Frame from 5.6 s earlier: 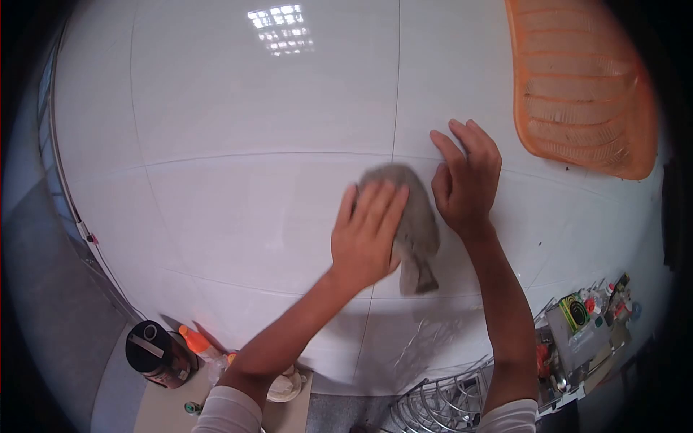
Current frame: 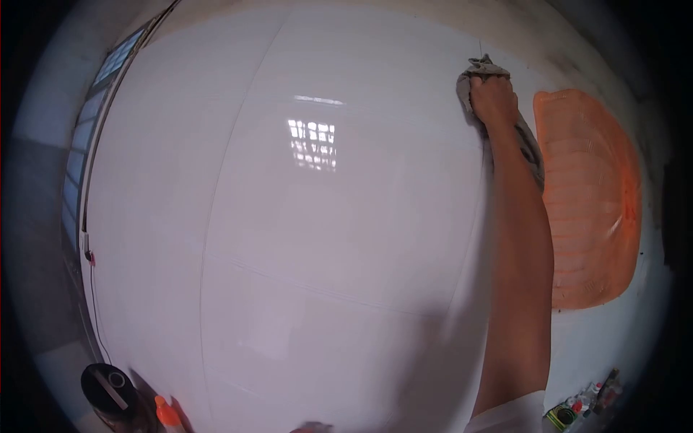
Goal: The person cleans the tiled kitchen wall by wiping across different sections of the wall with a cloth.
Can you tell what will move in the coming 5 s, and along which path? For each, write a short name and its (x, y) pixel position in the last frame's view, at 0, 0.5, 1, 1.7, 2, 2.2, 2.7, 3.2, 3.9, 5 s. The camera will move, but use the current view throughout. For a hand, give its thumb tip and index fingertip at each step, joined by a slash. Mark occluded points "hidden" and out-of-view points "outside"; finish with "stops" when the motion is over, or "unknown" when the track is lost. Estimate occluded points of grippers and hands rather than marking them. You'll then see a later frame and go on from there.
gray cloth: (480, 92) (395, 57) (380, 79) (475, 352) (438, 417) (428, 415) (480, 410) (427, 431) outside outside
left hand: outside (350, 418)/(352, 405) (351, 418)/(354, 404) outside outside outside outside outside outside outside
right hand: (475, 77)/(489, 84) (377, 39)/(388, 39) (320, 54)/(337, 51) (451, 351)/(472, 332) (426, 417)/(461, 411) (415, 419)/(441, 399) (474, 404)/(485, 401) (412, 428)/(437, 421) (433, 421)/(467, 424) (428, 425)/(446, 423)

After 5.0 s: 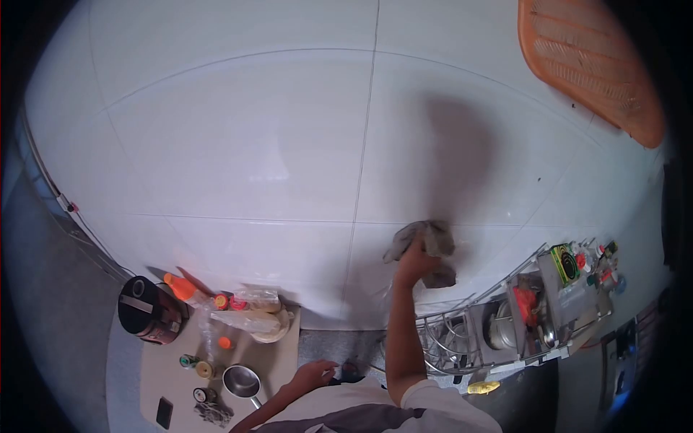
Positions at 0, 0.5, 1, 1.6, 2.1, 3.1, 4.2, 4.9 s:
gray cloth: (426, 247) (376, 244) (416, 245) (442, 250) (334, 329) (330, 234) (426, 253) (427, 252)
left hand: (333, 373)/(337, 366) (335, 368)/(339, 362) (340, 368)/(343, 362) (363, 354)/(364, 347) (334, 331)/(339, 317) (358, 231)/(343, 225) (430, 247)/(425, 232) (436, 249)/(429, 234)
right hand: (414, 230)/(436, 229) (374, 237)/(399, 234) (402, 230)/(424, 227) (432, 238)/(440, 233) (356, 329)/(350, 315) (571, 154)/(583, 142) (566, 158)/(580, 145) (566, 160)/(580, 147)

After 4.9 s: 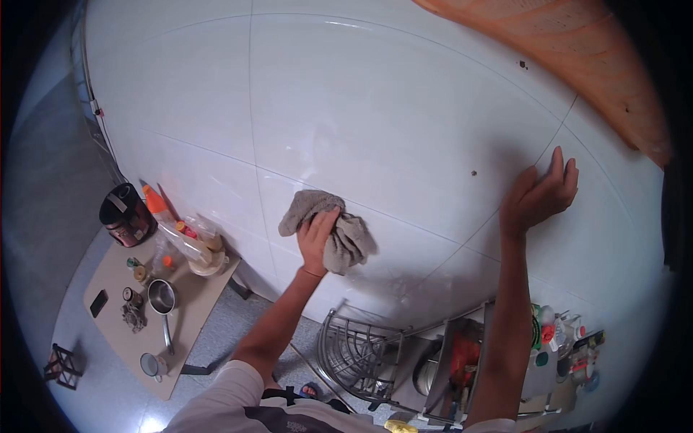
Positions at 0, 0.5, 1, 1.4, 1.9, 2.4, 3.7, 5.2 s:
gray cloth: (330, 228) (355, 240) (390, 252) (319, 227) (334, 229) (391, 254) (356, 244) (419, 265)
left hand: (344, 231)/(337, 210) (360, 244)/(373, 225) (395, 254)/(408, 240) (335, 230)/(333, 210) (340, 228)/(352, 212) (395, 255)/(406, 237) (364, 245)/(370, 226) (424, 274)/(443, 257)

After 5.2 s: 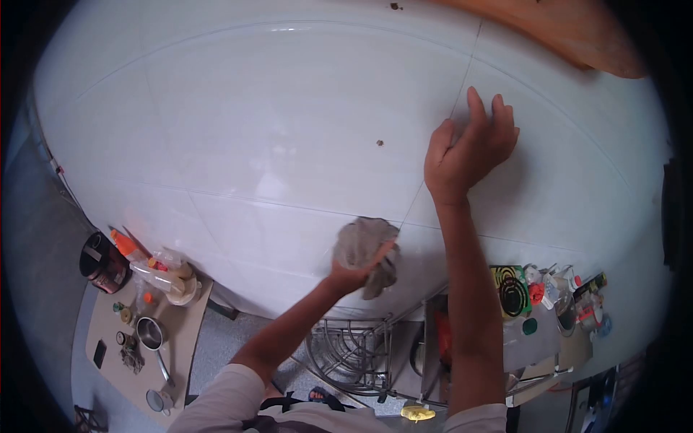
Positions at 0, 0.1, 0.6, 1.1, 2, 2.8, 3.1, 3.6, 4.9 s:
gray cloth: (368, 252) (384, 252) (369, 247) (278, 246) (254, 262) (262, 236) (300, 241) (294, 243) (274, 235)
left hand: (377, 261)/(392, 239) (398, 260)/(411, 237) (380, 256)/(396, 239) (290, 244)/(277, 220) (238, 255)/(249, 248) (269, 225)/(243, 218) (311, 236)/(308, 220) (311, 240)/(311, 226) (273, 225)/(268, 210)

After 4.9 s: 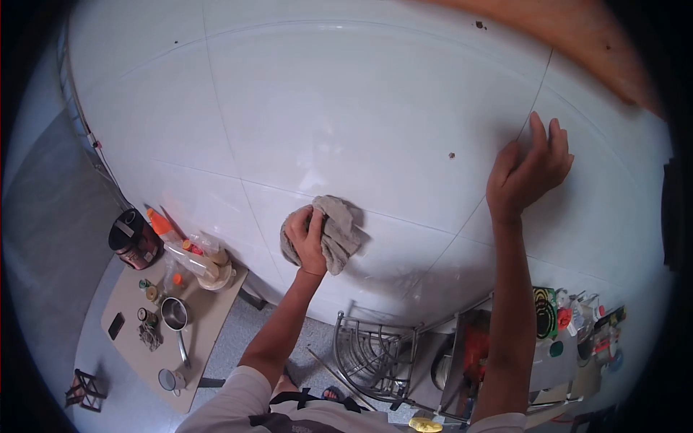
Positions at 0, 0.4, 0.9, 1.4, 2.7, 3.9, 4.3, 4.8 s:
gray cloth: (326, 233) (405, 263) (332, 231) (399, 276) (361, 317) (490, 255) (452, 267) (506, 184)
left hand: (326, 223)/(324, 208) (424, 268)/(439, 254) (353, 223)/(329, 206) (423, 275)/(431, 262) (374, 312)/(374, 299) (307, 362)/(313, 357) (271, 373)/(275, 370) (271, 379)/(276, 375)
right hand: (515, 143)/(533, 117) (517, 146)/(532, 118) (513, 145)/(531, 115) (513, 144)/(530, 118) (510, 145)/(529, 117) (492, 246)/(512, 236) (432, 265)/(432, 253) (484, 178)/(499, 162)

